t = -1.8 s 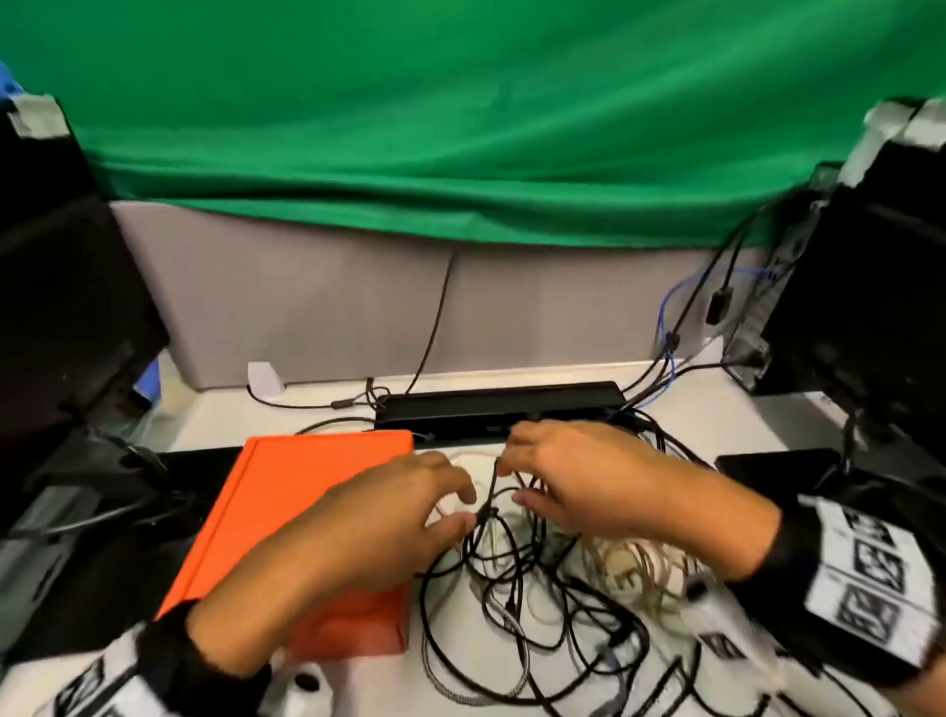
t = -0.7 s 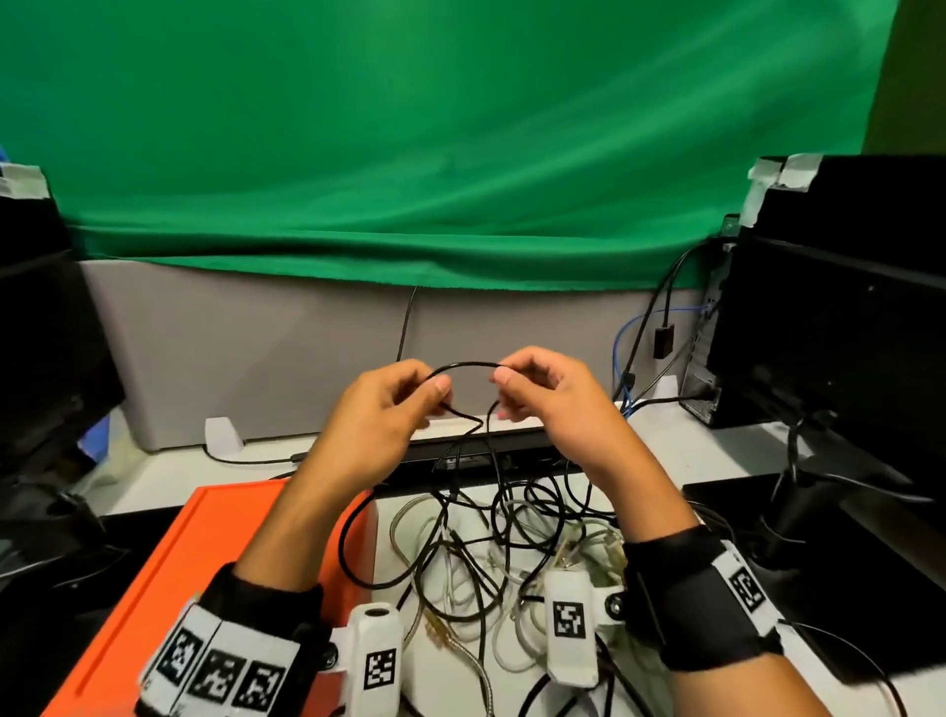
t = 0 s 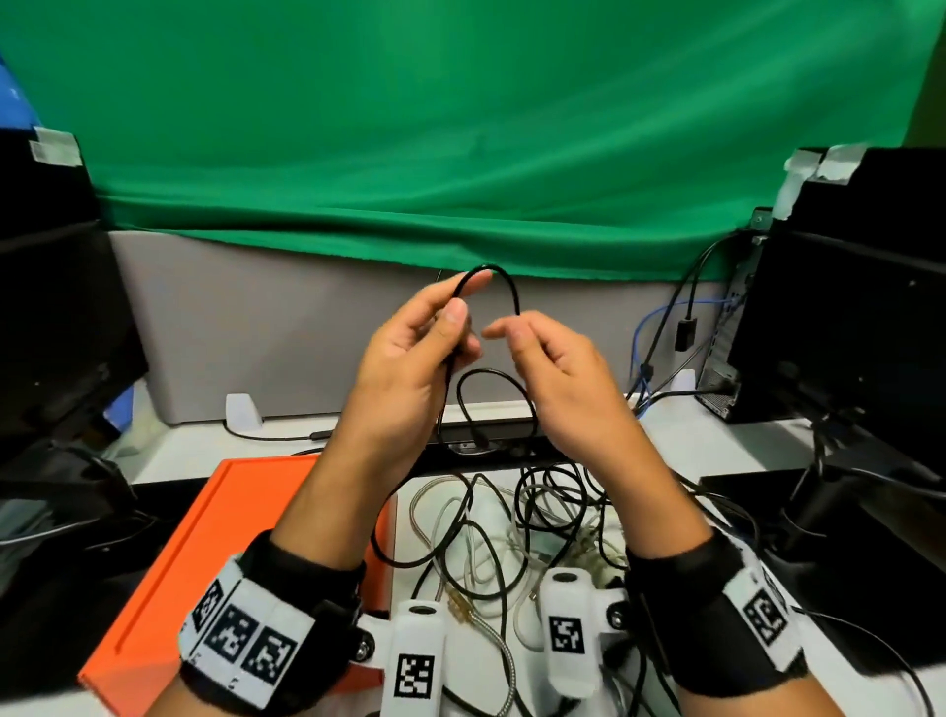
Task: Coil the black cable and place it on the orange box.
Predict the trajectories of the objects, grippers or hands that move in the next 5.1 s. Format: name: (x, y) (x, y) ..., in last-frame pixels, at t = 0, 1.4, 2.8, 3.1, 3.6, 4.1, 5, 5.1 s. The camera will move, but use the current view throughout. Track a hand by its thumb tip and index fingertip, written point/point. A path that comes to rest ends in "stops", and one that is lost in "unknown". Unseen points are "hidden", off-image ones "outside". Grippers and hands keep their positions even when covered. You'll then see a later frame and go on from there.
thin black USB cable: (488, 269) (450, 300) (441, 321) (498, 333) (454, 312) (465, 303) (486, 288) (465, 274)
left hand: (468, 308)/(488, 280) (386, 277)/(440, 266) (458, 346)/(455, 372) (467, 304)/(452, 376) (425, 262)/(479, 275) (529, 314)/(503, 387) (495, 291)/(516, 285) (463, 270)/(495, 271)
right hand: (508, 321)/(479, 332) (469, 349)/(454, 352) (448, 393)/(464, 412) (461, 336)/(498, 337) (492, 354)/(472, 349) (517, 380)/(520, 386) (470, 433)/(518, 461) (500, 403)/(551, 433)

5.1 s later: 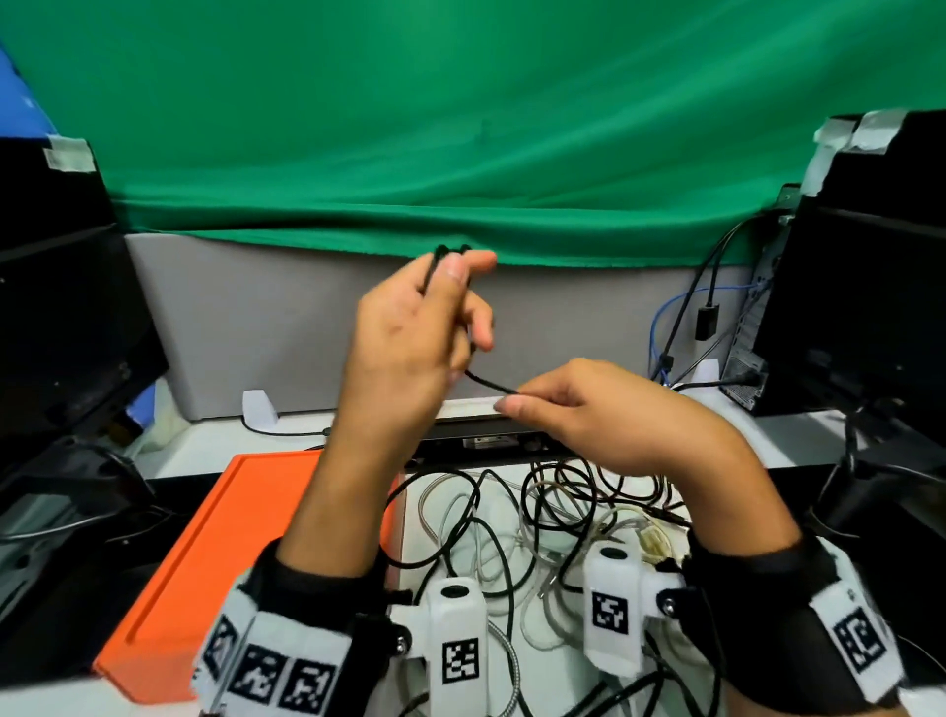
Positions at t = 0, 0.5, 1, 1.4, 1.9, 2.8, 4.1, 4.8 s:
thin black USB cable: (455, 266) (488, 298) (500, 355) (482, 333) (501, 337) (513, 318) (520, 346) (492, 329)
left hand: (453, 262)/(487, 262) (495, 304)/(512, 344) (485, 282)/(485, 348) (469, 279)/(468, 285) (478, 285)/(476, 289) (501, 298)/(484, 292) (494, 338)/(507, 330) (466, 322)/(480, 324)
right hand: (498, 399)/(552, 430) (494, 366)/(498, 392) (491, 305)/(484, 343) (513, 287)/(520, 330) (517, 287)/(517, 345) (542, 267)/(540, 325) (538, 287)/(540, 345) (537, 290)/(524, 297)

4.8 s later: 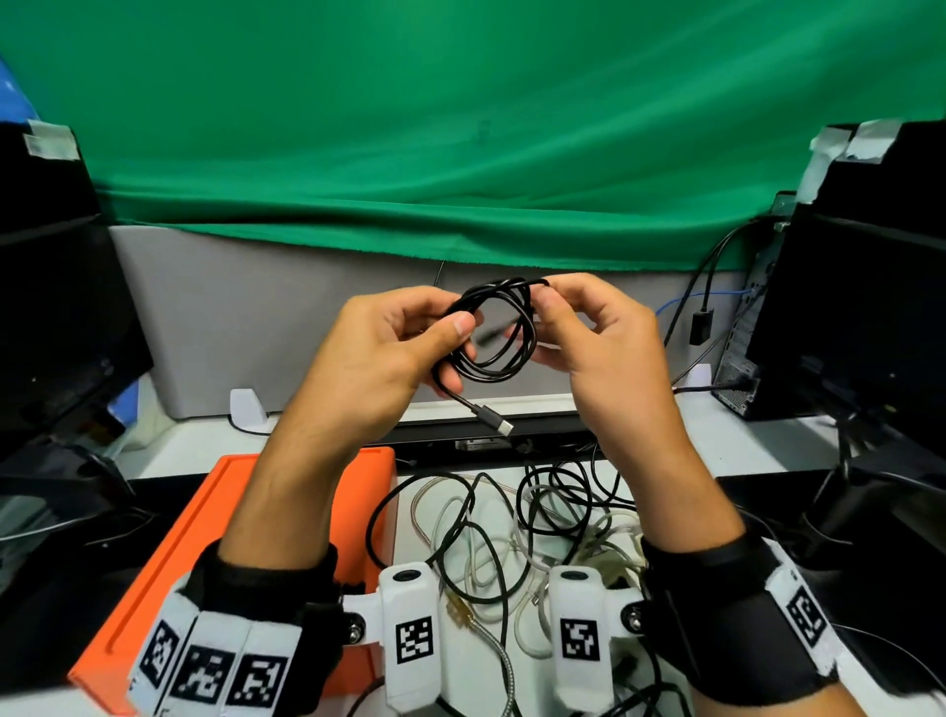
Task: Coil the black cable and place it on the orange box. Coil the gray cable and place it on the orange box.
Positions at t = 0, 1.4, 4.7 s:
thin black USB cable: (492, 330) (494, 322) (266, 478)
gray cable with cream charger plug: (621, 559) (621, 559) (599, 583)
left hand: (466, 322)/(480, 325) (463, 307)/(467, 307) (605, 597)/(596, 562)
right hand: (539, 291)/(525, 298) (547, 348)/(516, 319) (546, 477)/(526, 473)

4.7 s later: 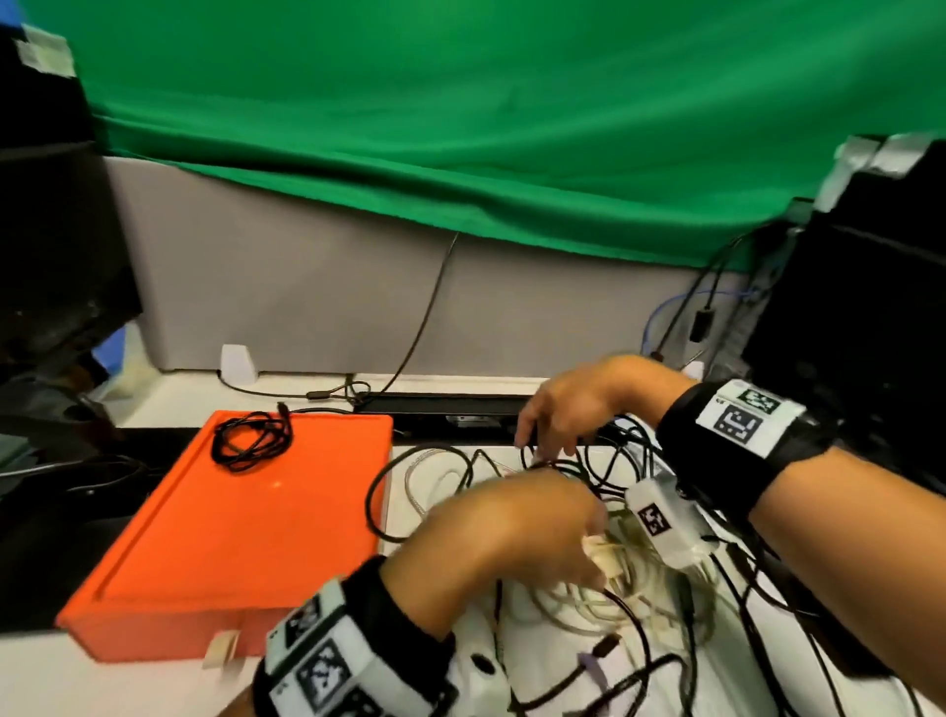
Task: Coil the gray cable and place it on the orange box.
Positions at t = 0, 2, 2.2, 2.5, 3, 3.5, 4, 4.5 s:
gray cable with cream charger plug: (609, 559) (431, 245) (475, 295) (585, 372) (449, 233) (406, 212) (537, 277) (565, 309)
right hand: (542, 457)/(522, 452) (627, 367)/(622, 369) (631, 323)/(616, 340) (576, 286)/(562, 295) (590, 350)/(600, 365) (614, 353)/(610, 354) (600, 276)/(542, 270) (666, 266)/(649, 270)

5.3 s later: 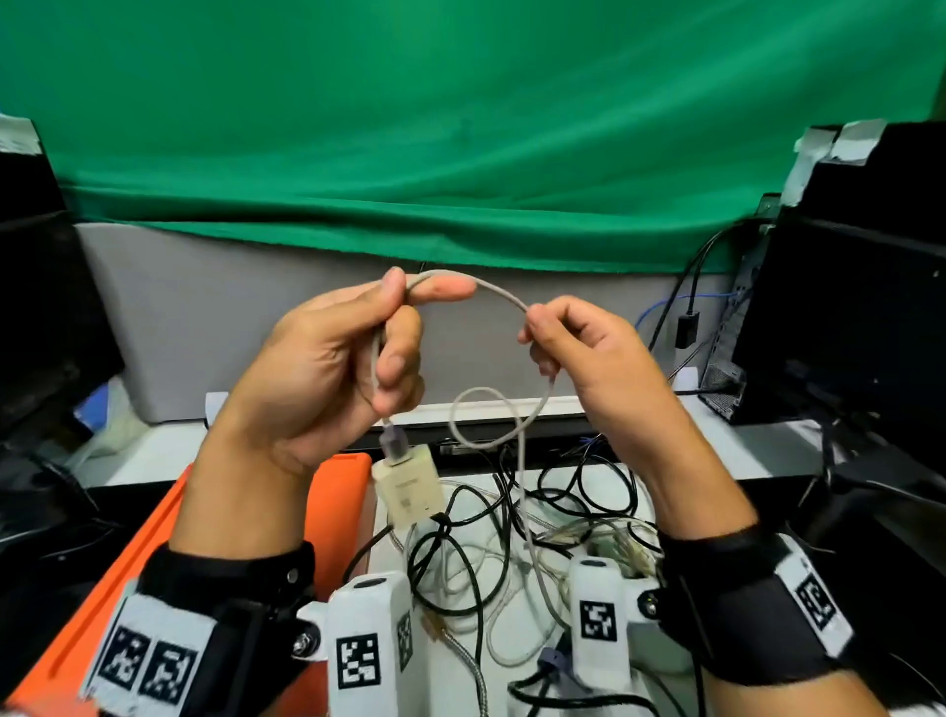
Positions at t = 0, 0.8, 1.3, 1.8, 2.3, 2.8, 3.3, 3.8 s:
gray cable with cream charger plug: (488, 296) (495, 373) (478, 339) (434, 293) (387, 291) (407, 301) (471, 339) (489, 340)
left hand: (403, 277)/(466, 290) (463, 338)/(477, 371) (438, 316)/(468, 312) (373, 255)/(432, 236) (318, 267)/(314, 262) (405, 257)/(440, 285) (435, 258)/(447, 329) (451, 261)/(472, 322)
right hand: (528, 317)/(520, 345) (536, 370)/(558, 385) (533, 295)/(495, 287) (538, 331)/(519, 326) (566, 289)/(570, 299) (418, 417)/(461, 448) (512, 293)/(473, 292) (518, 295)/(518, 331)

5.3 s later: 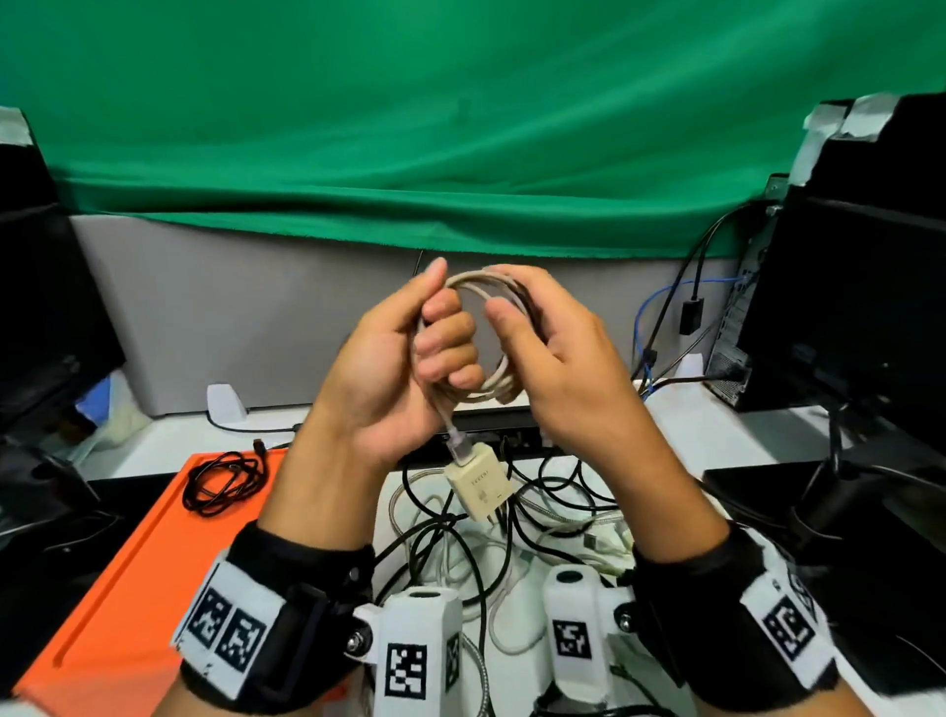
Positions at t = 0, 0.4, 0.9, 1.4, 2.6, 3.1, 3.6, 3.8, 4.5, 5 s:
gray cable with cream charger plug: (480, 334) (494, 336) (474, 339) (476, 331) (491, 283) (488, 286) (530, 303) (517, 312) (494, 336) (462, 316)
left hand: (443, 263)/(433, 311) (480, 277)/(444, 327) (438, 246)/(448, 316) (444, 269)/(476, 293) (468, 279)/(446, 259) (494, 312)/(488, 288) (461, 289)/(462, 325) (473, 287)/(482, 314) (465, 302)/(470, 320) (422, 281)/(430, 302)
right hand: (496, 299)/(478, 277) (532, 261)/(478, 322) (515, 290)/(486, 314) (523, 284)/(483, 327) (537, 283)/(517, 324) (540, 269)/(518, 317) (574, 269)/(564, 304) (551, 277)/(540, 315) (539, 346)/(535, 357) (556, 350)/(537, 336)

